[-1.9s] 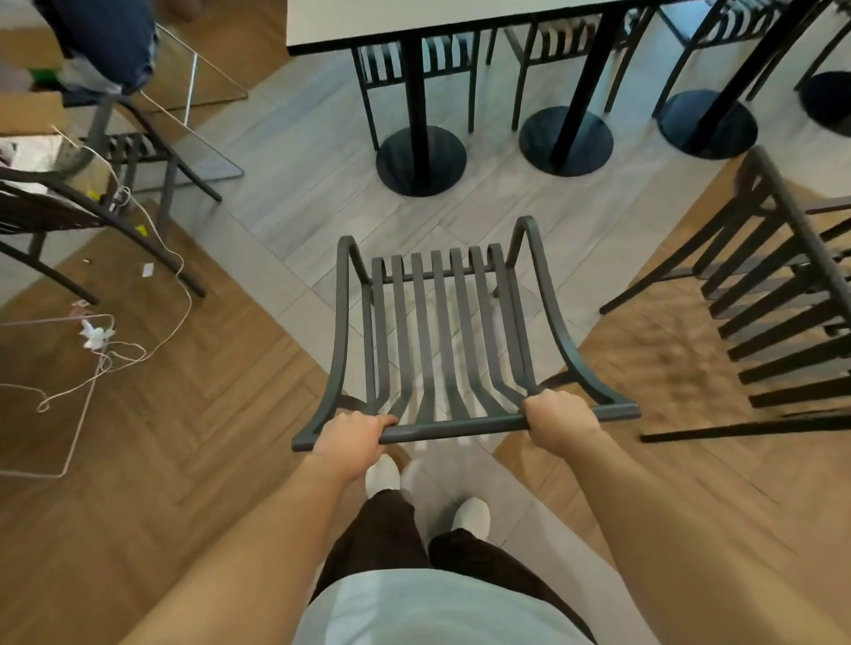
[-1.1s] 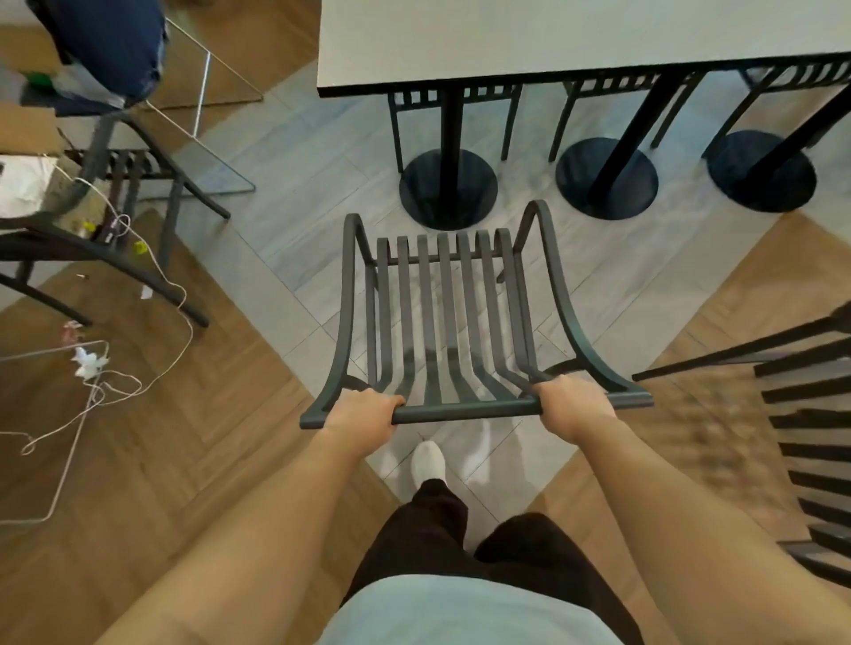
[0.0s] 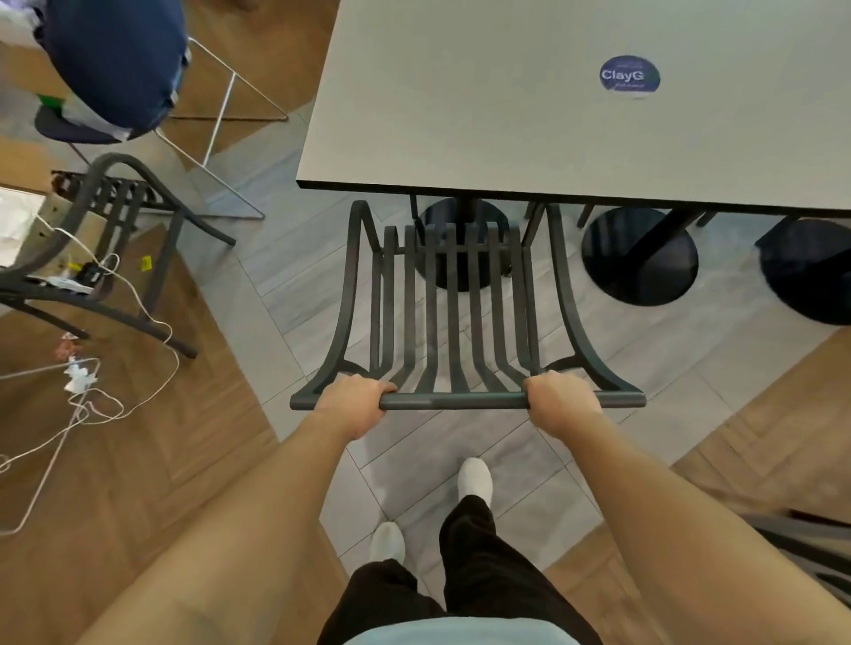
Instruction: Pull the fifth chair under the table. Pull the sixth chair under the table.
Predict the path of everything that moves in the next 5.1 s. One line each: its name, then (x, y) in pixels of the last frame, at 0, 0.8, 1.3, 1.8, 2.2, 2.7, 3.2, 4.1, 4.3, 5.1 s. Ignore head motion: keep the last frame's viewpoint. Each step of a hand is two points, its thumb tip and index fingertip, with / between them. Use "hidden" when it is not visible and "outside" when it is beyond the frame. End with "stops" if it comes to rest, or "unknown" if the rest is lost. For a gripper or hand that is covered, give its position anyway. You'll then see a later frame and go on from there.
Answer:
dark grey slatted armchair: (811, 545) (811, 545) (811, 545) (811, 545) outside outside outside outside outside outside
left hand: (384, 400)/(399, 385) (462, 430)/(459, 418) (599, 597)/(579, 567) outside outside outside outside outside outside outside
right hand: (535, 397)/(534, 398) (544, 445)/(557, 441) outside outside outside outside outside outside outside outside

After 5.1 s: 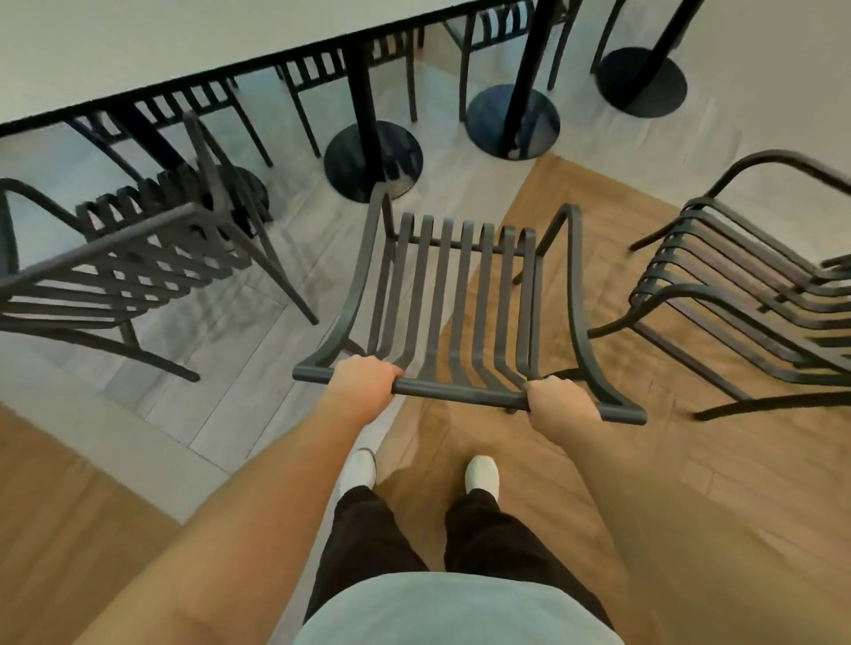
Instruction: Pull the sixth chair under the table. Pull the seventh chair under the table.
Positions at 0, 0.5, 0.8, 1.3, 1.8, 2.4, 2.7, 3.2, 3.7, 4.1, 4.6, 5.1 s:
dark grey slatted armchair: (459, 317) (436, 307) (425, 289) (410, 244) (398, 209) (397, 197) (393, 185) (390, 171) (389, 161) (391, 150) (395, 159) (395, 159)
left hand: (386, 378)/(401, 372) (407, 387)/(417, 371) (405, 358)/(412, 355) (383, 280)/(388, 274) (373, 229)/(378, 228) (369, 209)/(376, 206) (369, 197)/(376, 195) (355, 175)/(366, 175) (365, 159)/(366, 158) (408, 125)/(401, 123) (513, 129)/(502, 129) (750, 200)/(723, 197)
right hand: (534, 406)/(528, 400) (547, 358)/(540, 360) (538, 315)/(531, 318) (510, 235)/(503, 240) (489, 185)/(483, 189) (481, 166)/(478, 169) (483, 151)/(475, 152) (474, 137)/(466, 138) (464, 126)/(462, 125) (460, 85)/(472, 101) (588, 118)/(596, 138) (835, 216)/(830, 230)

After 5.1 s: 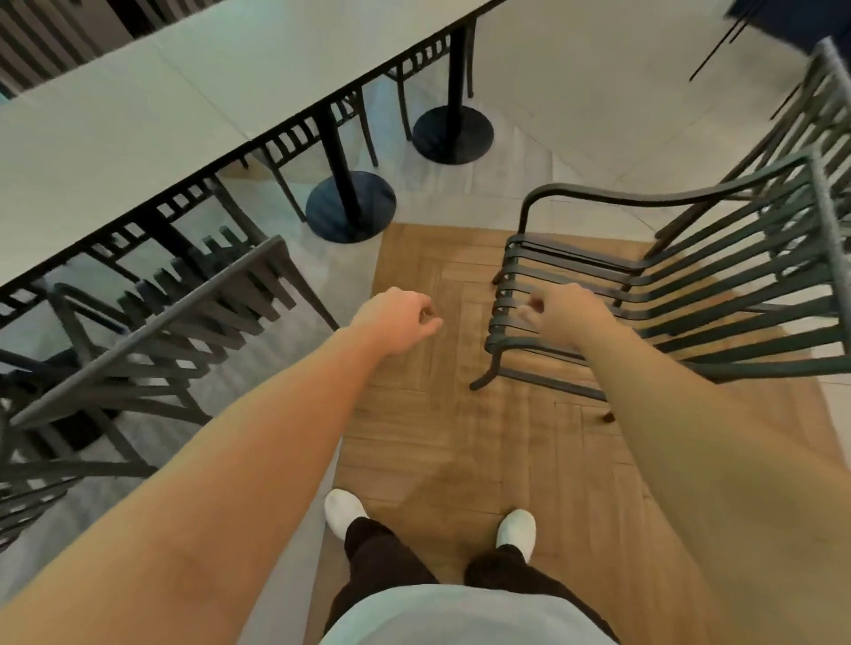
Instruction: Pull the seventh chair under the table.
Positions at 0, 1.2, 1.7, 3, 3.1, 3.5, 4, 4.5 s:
dark grey slatted armchair: (658, 299) (658, 299) (658, 299) (625, 295) (622, 297) (617, 298) (572, 293) (525, 270)
left hand: (441, 317)/(430, 312) (706, 205)/(685, 209) (757, 210)/(726, 217) outside/(811, 289) (839, 300)/(799, 295) (802, 314)/(779, 310) (706, 333)/(694, 328) (607, 306)/(606, 304)
right hand: (520, 303)/(530, 308) (801, 203)/(796, 208) (820, 176)/(817, 181) (837, 208)/(808, 203) (831, 209)/(805, 206) (805, 211)/(790, 213) (744, 229)/(730, 232) (668, 220)/(659, 221)

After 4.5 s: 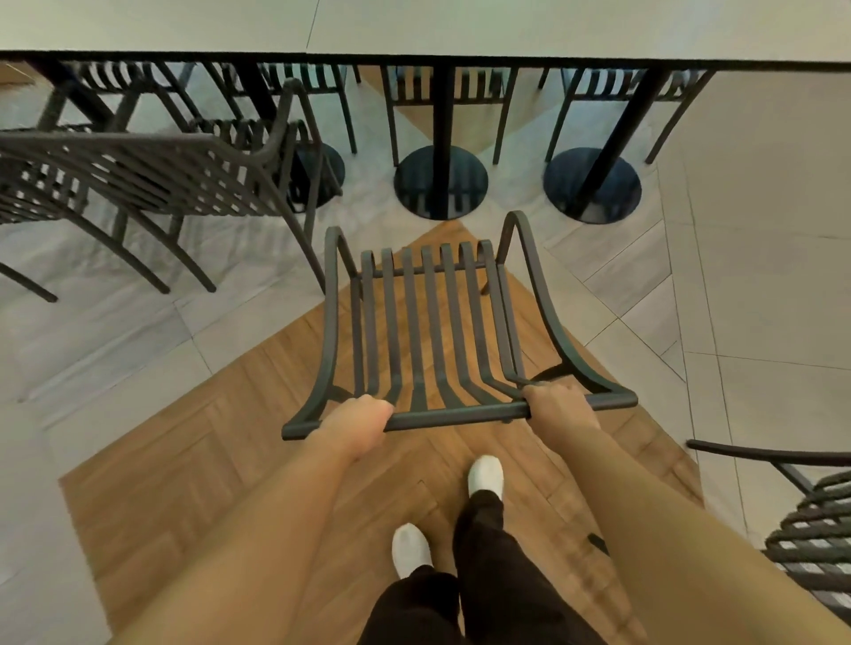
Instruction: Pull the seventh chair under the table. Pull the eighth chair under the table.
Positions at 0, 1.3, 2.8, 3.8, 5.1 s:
dark grey slatted armchair: (432, 339) (416, 192) (429, 169) stops
dark grey slatted armchair: (814, 532) (814, 532) (814, 532) (814, 532) outside
left hand: (372, 422)/(386, 421) (356, 217)/(368, 219) (482, 181)/(476, 183) (743, 351)/(731, 338) outside
right hand: (529, 408)/(526, 401) (476, 210)/(474, 205) (552, 208)/(564, 220) (801, 442)/(803, 457) outside

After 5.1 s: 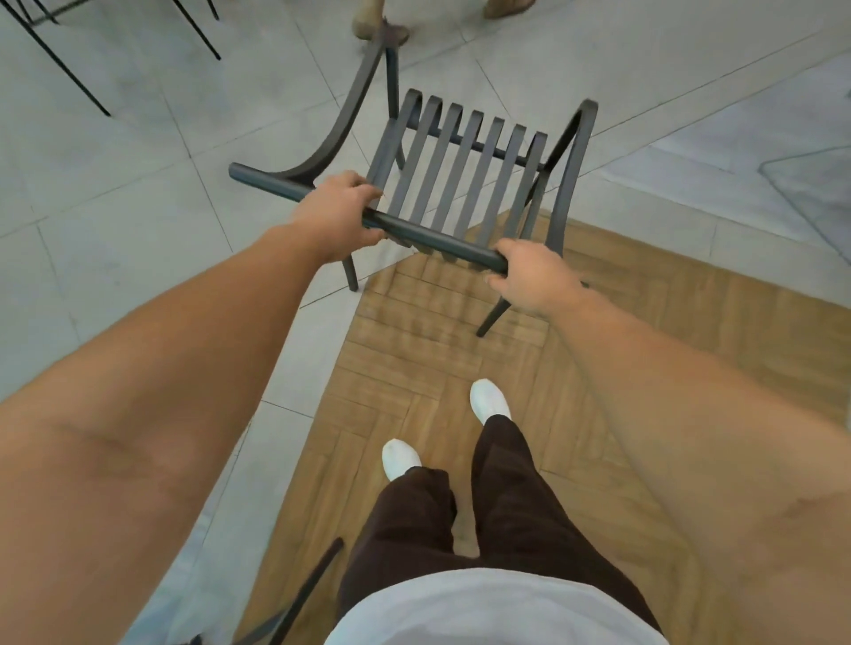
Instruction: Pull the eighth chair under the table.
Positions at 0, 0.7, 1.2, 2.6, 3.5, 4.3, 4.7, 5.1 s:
dark grey slatted armchair: (452, 186) (435, 206) (382, 236) (260, 383) (164, 487) (65, 520) (39, 517) (49, 519)
left hand: (385, 232)/(377, 189) (350, 257)/(355, 253) (331, 336)/(340, 327) (346, 443)/(331, 439) (201, 539)/(174, 534) (29, 571)/(16, 572) outside outside
right hand: (489, 274)/(494, 264) (510, 293)/(495, 286) (504, 296)/(480, 300) (349, 268)/(352, 296) (155, 357)/(166, 386) outside outside outside

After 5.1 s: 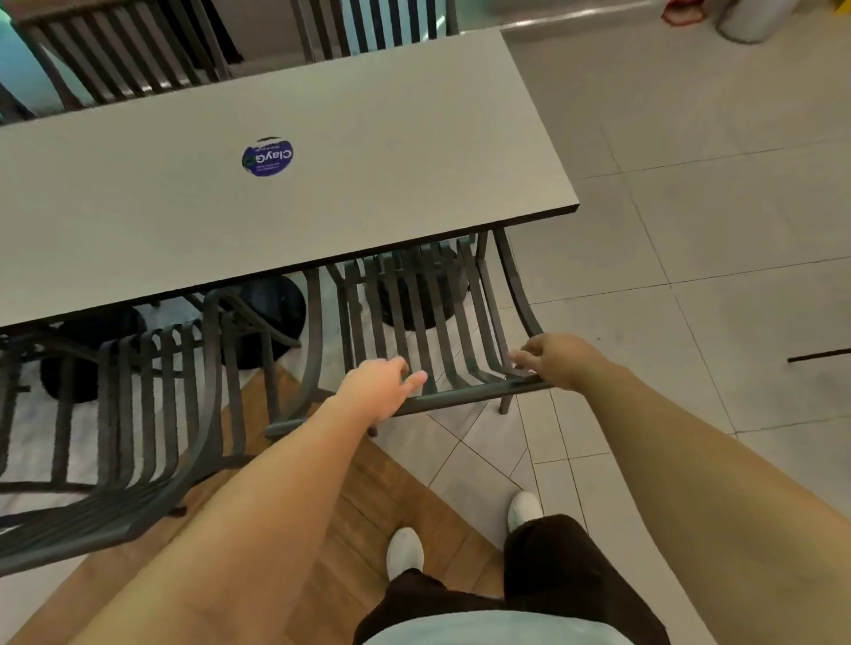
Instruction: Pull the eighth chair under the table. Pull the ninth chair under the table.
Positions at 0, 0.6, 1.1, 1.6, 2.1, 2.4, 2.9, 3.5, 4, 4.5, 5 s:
left hand: (424, 372)/(405, 370) (614, 245)/(594, 254) (655, 117)/(633, 133) (608, 1)/(593, 21) outside outside outside outside outside outside outside
right hand: (507, 355)/(523, 359) (700, 234)/(697, 241) (719, 117)/(715, 128) outside/(659, 6) outside outside outside outside outside outside outside

